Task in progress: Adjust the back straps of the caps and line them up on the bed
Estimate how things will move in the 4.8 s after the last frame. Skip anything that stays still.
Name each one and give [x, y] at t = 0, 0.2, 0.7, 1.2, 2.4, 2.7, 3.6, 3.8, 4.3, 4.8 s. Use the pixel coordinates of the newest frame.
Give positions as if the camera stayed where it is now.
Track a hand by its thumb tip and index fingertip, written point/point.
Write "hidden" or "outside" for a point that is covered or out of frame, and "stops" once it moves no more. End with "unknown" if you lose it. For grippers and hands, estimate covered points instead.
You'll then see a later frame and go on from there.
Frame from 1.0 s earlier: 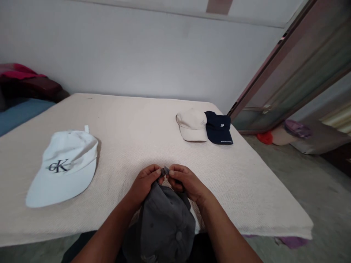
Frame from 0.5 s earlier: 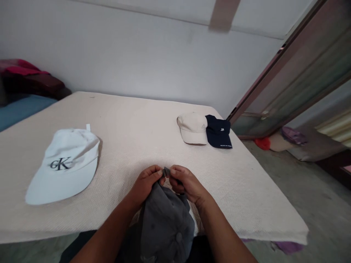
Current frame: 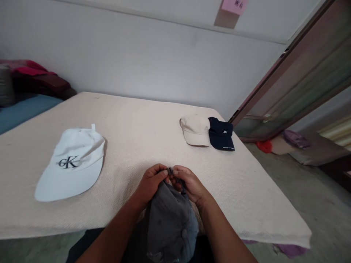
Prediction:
gray baseball cap: [171, 221] [171, 221] [171, 221] [173, 222] [171, 219] [172, 219] [175, 225] [173, 226] [173, 227] [173, 229]
left hand: [169, 171]/[169, 176] [169, 171]/[169, 175] [170, 175]/[167, 178] [172, 177]/[167, 176] [166, 172]/[164, 177] [167, 172]/[165, 178] [172, 182]/[173, 182] [172, 180]/[170, 183] [174, 180]/[172, 184] [175, 182]/[173, 185]
right hand: [173, 171]/[173, 177] [172, 170]/[173, 177] [173, 174]/[174, 179] [176, 177]/[174, 182] [171, 180]/[172, 175] [170, 179]/[168, 174] [184, 169]/[182, 170] [181, 170]/[181, 175] [177, 180]/[178, 181] [177, 182]/[178, 183]

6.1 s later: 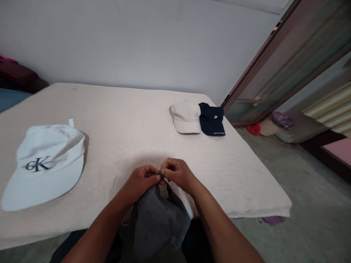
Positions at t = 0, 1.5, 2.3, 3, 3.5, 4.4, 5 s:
left hand: [163, 176]/[161, 175] [160, 178]/[158, 179] [160, 180]/[155, 181] [160, 183]/[155, 185] [158, 182]/[154, 184] [156, 183]/[157, 183] [158, 183]/[160, 183]
right hand: [162, 171]/[164, 174] [159, 174]/[162, 176] [160, 182]/[160, 176] [160, 186]/[161, 178] [159, 186]/[159, 177] [158, 187]/[156, 178] [158, 187]/[156, 177]

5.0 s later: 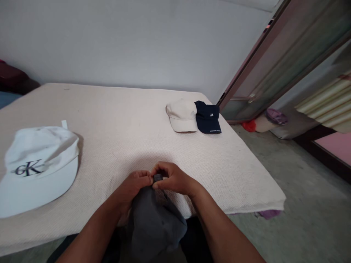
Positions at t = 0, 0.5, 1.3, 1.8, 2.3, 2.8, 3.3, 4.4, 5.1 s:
left hand: [154, 183]/[156, 182] [153, 181]/[149, 183] [155, 181]/[153, 182] [156, 182]/[154, 184] [155, 182]/[153, 185] [155, 178]/[153, 182] [155, 178]/[155, 182] [151, 175]/[148, 181] [151, 176]/[149, 180]
right hand: [154, 187]/[152, 177] [156, 179]/[157, 178] [157, 186]/[153, 177] [159, 186]/[156, 180] [158, 185]/[155, 179] [158, 182]/[153, 177] [159, 183]/[154, 177] [156, 179]/[152, 175] [158, 177]/[156, 172]

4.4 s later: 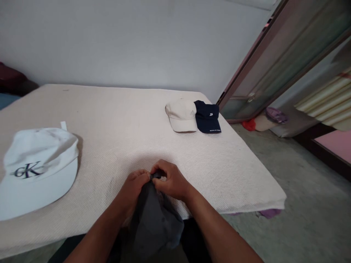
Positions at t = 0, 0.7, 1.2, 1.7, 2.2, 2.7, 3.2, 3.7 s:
gray baseball cap: [155, 219] [156, 218] [156, 218] [157, 219] [156, 218] [157, 220] [161, 223] [163, 216]
left hand: [151, 176]/[148, 182] [152, 177]/[149, 181] [153, 173]/[152, 180] [154, 174]/[155, 181] [149, 174]/[149, 182] [154, 178]/[156, 178] [159, 176]/[153, 190] [160, 176]/[159, 187]
right hand: [156, 180]/[152, 176] [158, 178]/[156, 173] [157, 179]/[153, 175] [157, 181]/[153, 175] [158, 182]/[153, 177] [163, 183]/[159, 176] [165, 177]/[165, 172] [166, 173]/[167, 170]

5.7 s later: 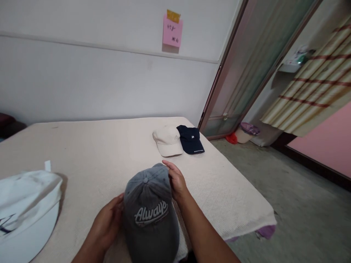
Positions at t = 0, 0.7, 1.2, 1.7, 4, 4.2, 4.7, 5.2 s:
gray baseball cap: [151, 213] [150, 214] [145, 213] [134, 223] [106, 217] [123, 195] [131, 182] [133, 182]
right hand: [165, 169]/[164, 161] [166, 167]/[163, 160] [164, 168]/[161, 162] [156, 173]/[151, 167] [148, 223]/[135, 198] [153, 196]/[144, 182] [158, 181]/[148, 172] [154, 181]/[147, 182]

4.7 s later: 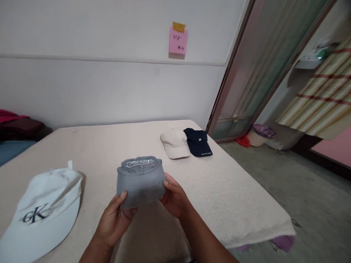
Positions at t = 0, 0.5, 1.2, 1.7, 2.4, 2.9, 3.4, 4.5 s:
gray baseball cap: [141, 180] [143, 181] [138, 181] [131, 174] [132, 182] [112, 203] [136, 181] [148, 145]
left hand: [130, 192]/[130, 185] [134, 192]/[133, 189] [127, 194]/[125, 193] [136, 195]/[136, 194] [118, 194]/[116, 180] unknown
right hand: [165, 180]/[157, 172] [162, 180]/[156, 181] [157, 178]/[153, 179] [154, 181]/[150, 181] [168, 185]/[161, 185] [159, 193]/[158, 193] [165, 181]/[161, 182] [155, 155]/[160, 156]

